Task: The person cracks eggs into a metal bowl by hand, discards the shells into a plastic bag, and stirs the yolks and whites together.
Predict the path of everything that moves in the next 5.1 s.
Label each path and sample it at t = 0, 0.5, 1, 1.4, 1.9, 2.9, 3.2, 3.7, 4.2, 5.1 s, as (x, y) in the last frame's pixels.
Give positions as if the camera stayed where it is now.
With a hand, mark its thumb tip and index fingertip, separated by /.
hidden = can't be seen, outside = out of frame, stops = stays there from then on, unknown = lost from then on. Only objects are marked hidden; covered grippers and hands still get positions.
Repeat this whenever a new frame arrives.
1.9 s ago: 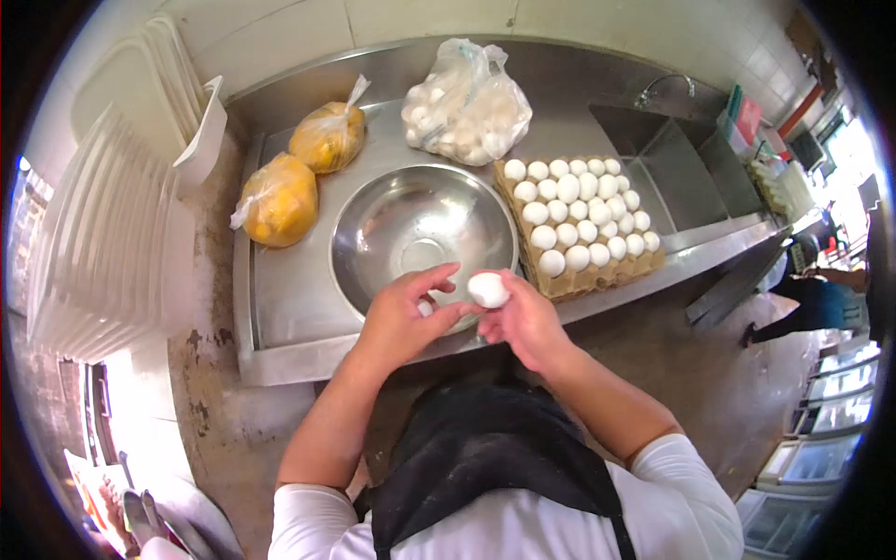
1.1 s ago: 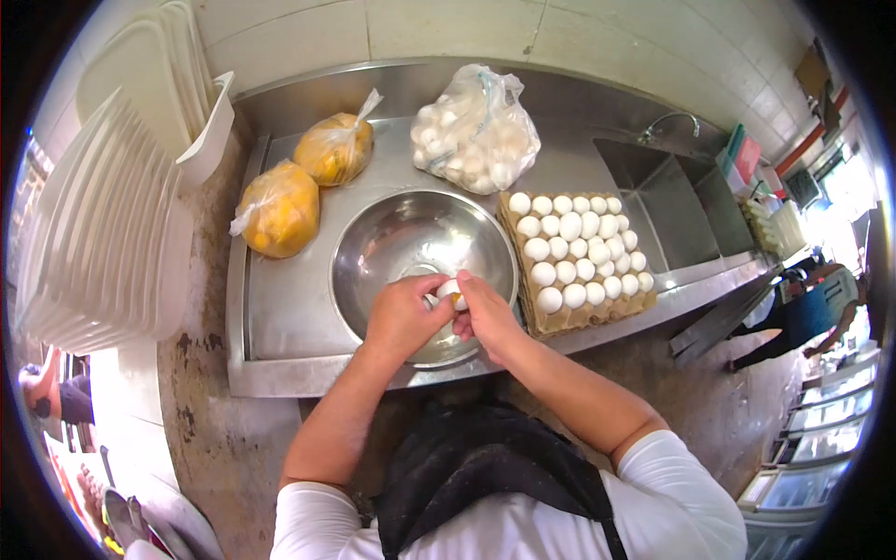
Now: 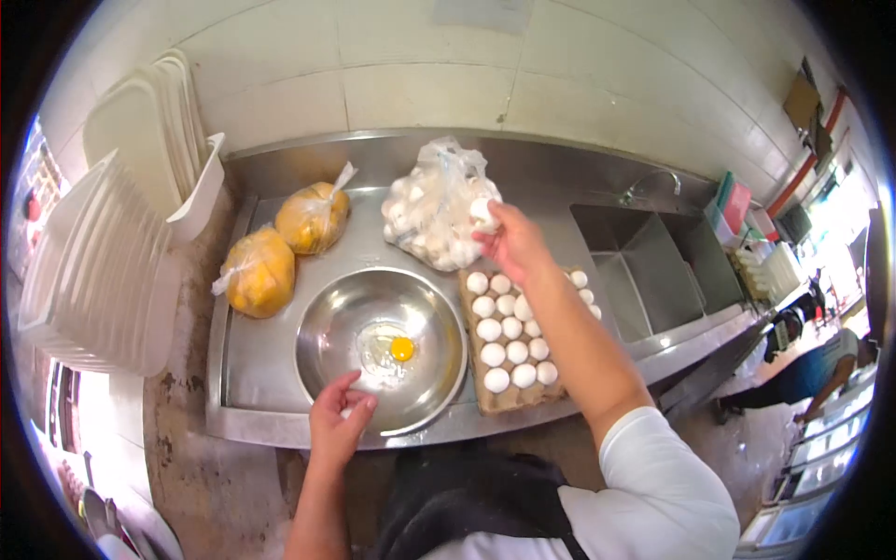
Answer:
white egg: (483, 213) (492, 167) (499, 129) hidden hidden hidden hidden hidden hidden hidden
white egg: (347, 412) (364, 460) (358, 456) (376, 460) (386, 415) (474, 431) (431, 390) (402, 366) (400, 343) (485, 174)
left hand: (372, 400)/(356, 373) (367, 427)/(354, 406) (361, 425)/(349, 405) (382, 430)/(369, 409) (342, 373)/(388, 370) (385, 417)/(394, 396) (417, 405)/(417, 371) (397, 374)/(394, 353) (396, 356)/(388, 328) (417, 163)/(421, 162)
right hand: (493, 201)/(480, 204) (466, 170)/(470, 183) (501, 118)/(485, 125) (447, 155)/(455, 156) (417, 396)/(403, 360) (467, 442)/(479, 414) (453, 374)/(422, 376) (414, 348)/(398, 359) (405, 335)/(405, 337) (498, 158)/(471, 167)

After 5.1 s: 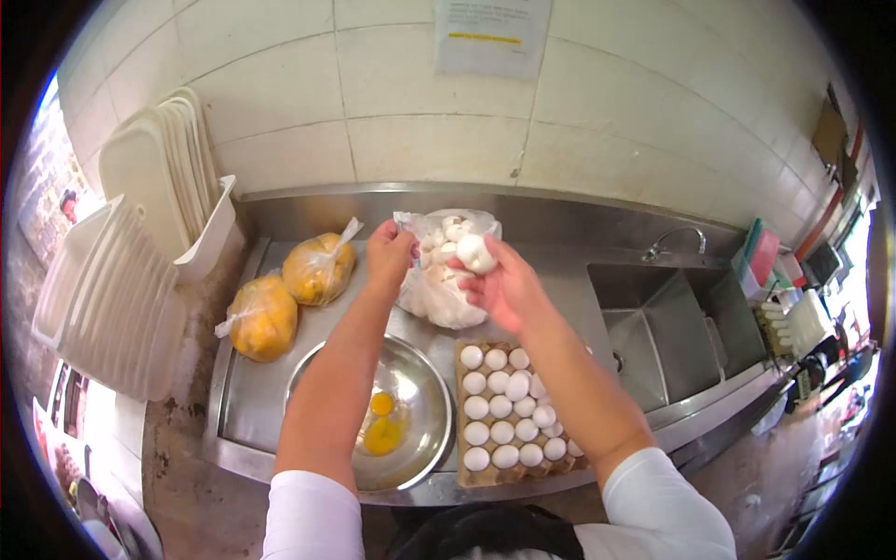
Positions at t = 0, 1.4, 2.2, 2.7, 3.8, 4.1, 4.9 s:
white egg: hidden (542, 384) (459, 508) (439, 504) (381, 438) (377, 432) (370, 428)
white egg: (518, 385) hidden (324, 472) (336, 484) (356, 437) (359, 436) (350, 430)
left hand: (411, 232)/(415, 230) (518, 393)/(524, 368) (323, 448)/(339, 440) (354, 483)/(364, 461) (374, 442)/(375, 425) (371, 434)/(373, 419) (360, 430)/(363, 409)
right hand: (489, 236)/(461, 244) (544, 390)/(545, 369) (452, 521)/(468, 495) (435, 514)/(446, 494) (388, 427)/(378, 433) (384, 420)/(377, 424) (371, 417)/(369, 423)

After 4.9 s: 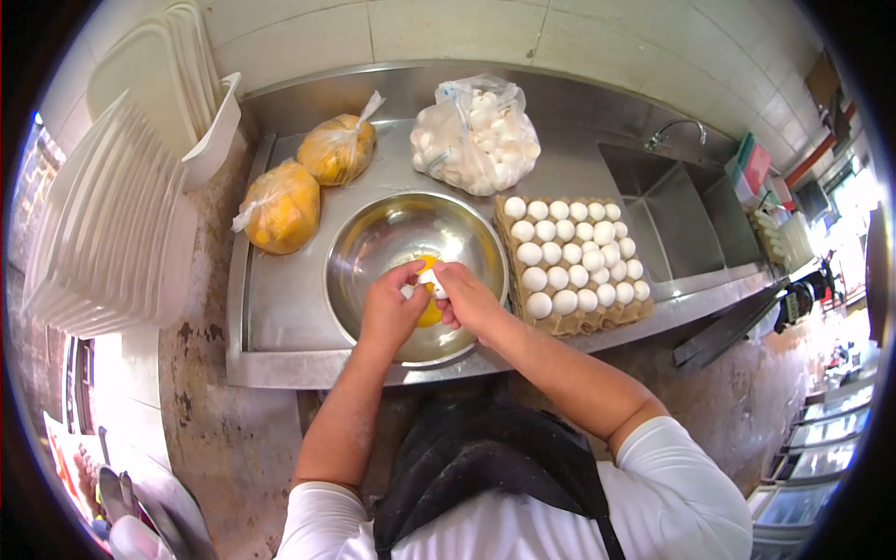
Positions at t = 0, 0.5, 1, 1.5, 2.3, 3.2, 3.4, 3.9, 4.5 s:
white egg: (433, 281) (441, 263) (453, 274) (473, 258) hidden hidden hidden hidden hidden
white egg: (407, 290) (416, 280) (413, 277) (426, 276) (375, 341) (359, 369) (353, 371) (356, 376) (362, 375)
left hand: (422, 285)/(421, 262) (428, 274)/(433, 248) (432, 269)/(421, 240) (430, 234)/(438, 222) (352, 306)/(369, 285) (352, 333)/(359, 319) (346, 337)/(352, 323) (347, 341)/(353, 327) (353, 341)/(357, 328)
right hand: (439, 261)/(430, 277) (440, 257)/(440, 258) (460, 255)/(437, 269) (487, 236)/(450, 251) (497, 71)/(478, 96) (448, 310)/(448, 310) (450, 307)/(445, 307) (461, 338)/(477, 331) (466, 336)/(480, 330)

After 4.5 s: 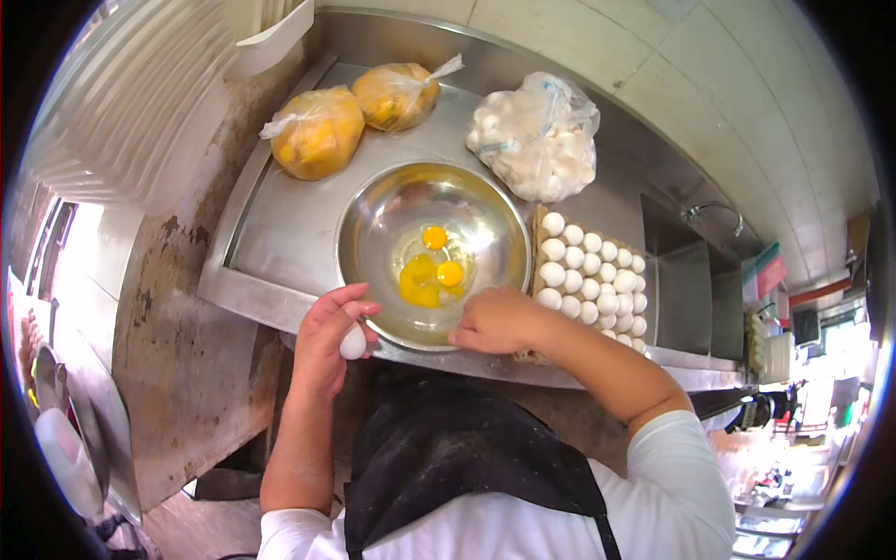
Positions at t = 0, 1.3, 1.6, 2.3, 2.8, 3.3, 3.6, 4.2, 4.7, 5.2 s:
white egg: (351, 340) (412, 322) (471, 368) (500, 358) (467, 297) (471, 265) (505, 251) (585, 168) hidden hidden
left hand: (356, 301)/(362, 287) (380, 275)/(419, 273) (446, 315)/(469, 321) (459, 356)/(471, 317) (459, 307)/(463, 283) (459, 265)/(461, 246) (442, 248)/(447, 220) (473, 296)/(459, 242) (478, 315)/(462, 273) (458, 331)/(445, 291)
right hand: (467, 334)/(480, 331) (444, 342)/(440, 300) (466, 386)/(480, 358) (501, 370)/(508, 344) (487, 289)/(467, 287) (488, 254)/(471, 260) (500, 248)/(512, 233) (602, 153)/(580, 154) (565, 147)/(567, 135) (572, 147)/(567, 142)

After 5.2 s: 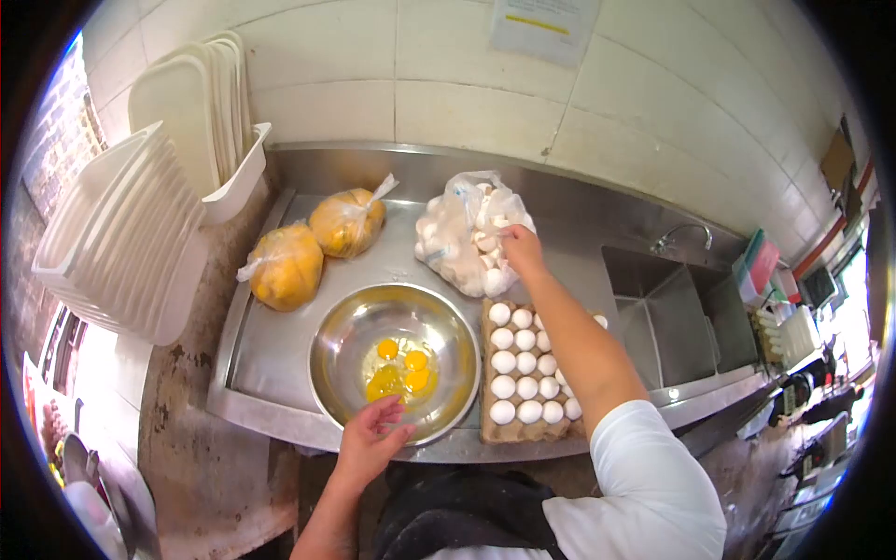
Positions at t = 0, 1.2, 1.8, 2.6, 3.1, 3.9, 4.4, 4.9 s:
white egg: (566, 373) (566, 373) (566, 373) (568, 372) (593, 367) (468, 463) (422, 414) (408, 373)
left hand: (411, 428)/(396, 396) (407, 432)/(399, 405) (403, 426)/(396, 399) (458, 425)/(456, 395) (397, 418)/(395, 390) (384, 437)/(388, 408) (414, 430)/(419, 403) (398, 384)/(400, 364)
right hand: (502, 236)/(498, 231) (499, 229)/(501, 233) (541, 203)/(540, 205) (572, 390)/(576, 361) (586, 368)/(596, 355) (464, 472)/(474, 453) (438, 404)/(417, 404) (416, 363)/(409, 370)

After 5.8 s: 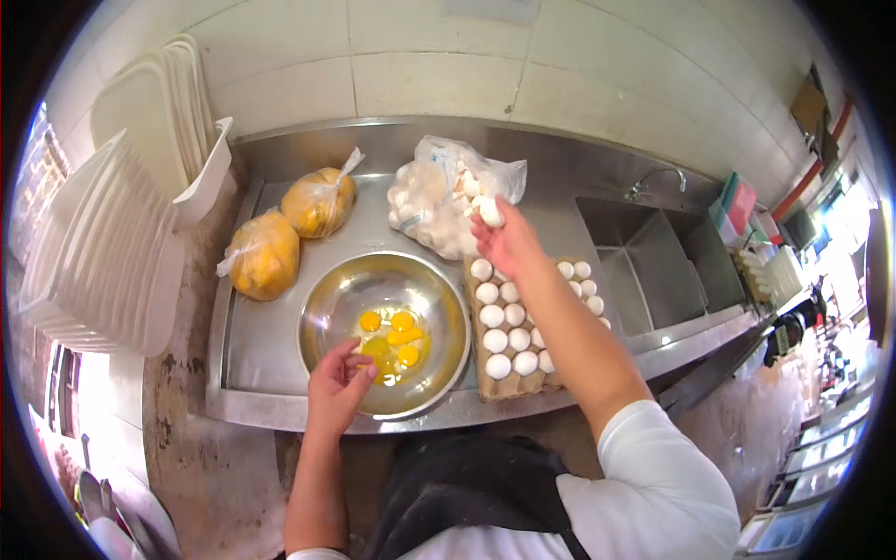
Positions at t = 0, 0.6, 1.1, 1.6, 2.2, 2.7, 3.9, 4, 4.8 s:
white egg: (570, 280) (569, 273) (580, 274) (507, 361) (471, 421) (426, 378) (408, 341) (407, 333) (487, 202)
left hand: (372, 367)/(359, 340) (388, 368)/(377, 342) (394, 377)/(383, 348) (373, 390)/(370, 361) (376, 392)/(376, 360) (415, 390)/(412, 359) (404, 352)/(401, 340) (400, 348)/(398, 333) (430, 366)/(411, 326)
right hand: (500, 193)/(479, 204) (567, 270)/(568, 258) (573, 268)/(582, 267) (527, 355)/(498, 348) (466, 432)/(472, 410) (441, 362)/(414, 369) (408, 327)/(417, 339) (405, 327)/(419, 330) (502, 187)/(488, 201)

